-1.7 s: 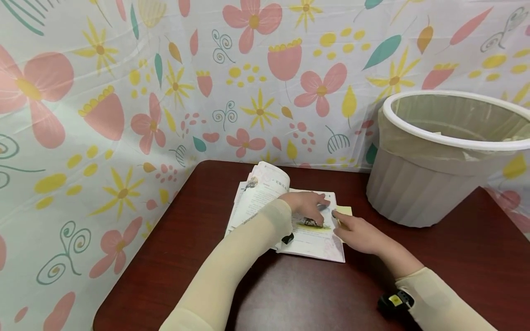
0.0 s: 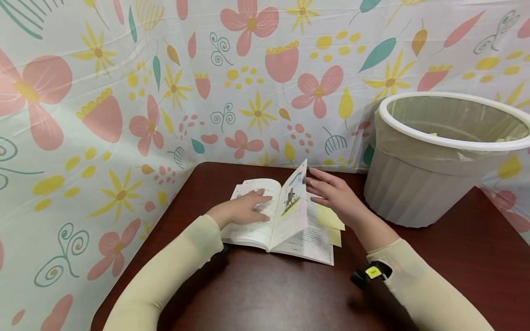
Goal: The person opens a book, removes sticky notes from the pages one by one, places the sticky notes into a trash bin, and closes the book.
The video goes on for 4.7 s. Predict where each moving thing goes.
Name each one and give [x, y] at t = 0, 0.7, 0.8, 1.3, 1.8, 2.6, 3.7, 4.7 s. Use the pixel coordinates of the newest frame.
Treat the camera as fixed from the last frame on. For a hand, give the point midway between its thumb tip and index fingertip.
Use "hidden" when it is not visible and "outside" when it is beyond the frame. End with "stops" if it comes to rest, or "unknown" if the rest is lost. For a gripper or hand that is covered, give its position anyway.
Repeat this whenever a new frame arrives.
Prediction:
left hand: [279, 208] [252, 210] [249, 210] [239, 210] [240, 210] [288, 202] [327, 211] unknown
right hand: [319, 174] [268, 186] [264, 194] [258, 224] [262, 238] [310, 210] [344, 203] [342, 214]

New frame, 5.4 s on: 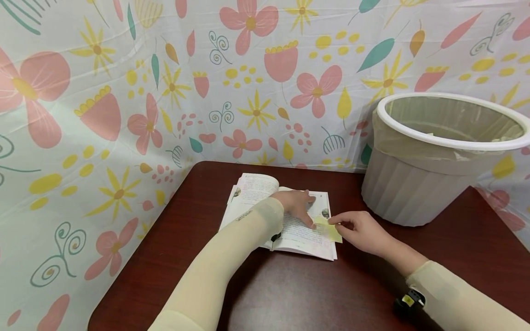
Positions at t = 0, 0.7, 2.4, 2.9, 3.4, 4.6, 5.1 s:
yellow sticky note: [328, 227] [344, 223] hidden [433, 123] hidden hidden hidden
right hand: [342, 226] [353, 210] unknown

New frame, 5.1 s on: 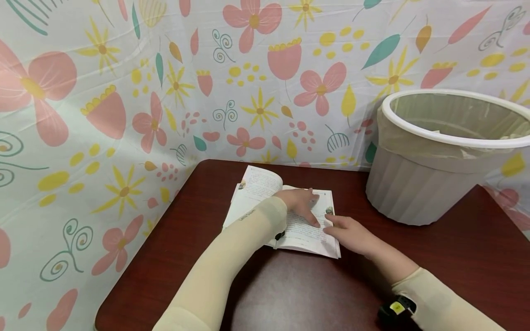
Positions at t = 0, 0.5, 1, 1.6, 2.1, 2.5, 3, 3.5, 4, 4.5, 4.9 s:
open paperback book: [282, 215] [282, 214] [282, 215] [280, 216] [279, 216] [288, 215] [293, 214] stops
right hand: [332, 223] [339, 208] [335, 208] [336, 206] [336, 205] [341, 199] [332, 187] [315, 184] [299, 199] [285, 221] [279, 229]

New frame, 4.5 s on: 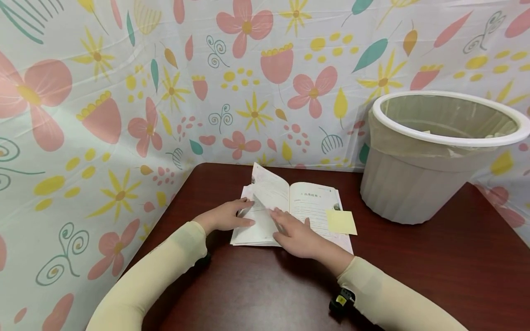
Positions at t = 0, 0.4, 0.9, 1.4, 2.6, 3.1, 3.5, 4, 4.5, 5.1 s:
left hand: [263, 212] [256, 211] [250, 208] [265, 208] [333, 205] [338, 210] stops
right hand: [280, 222] [274, 230] [275, 233] [289, 234] [342, 216] [350, 212] [351, 217] [352, 217] [351, 217] [352, 226]

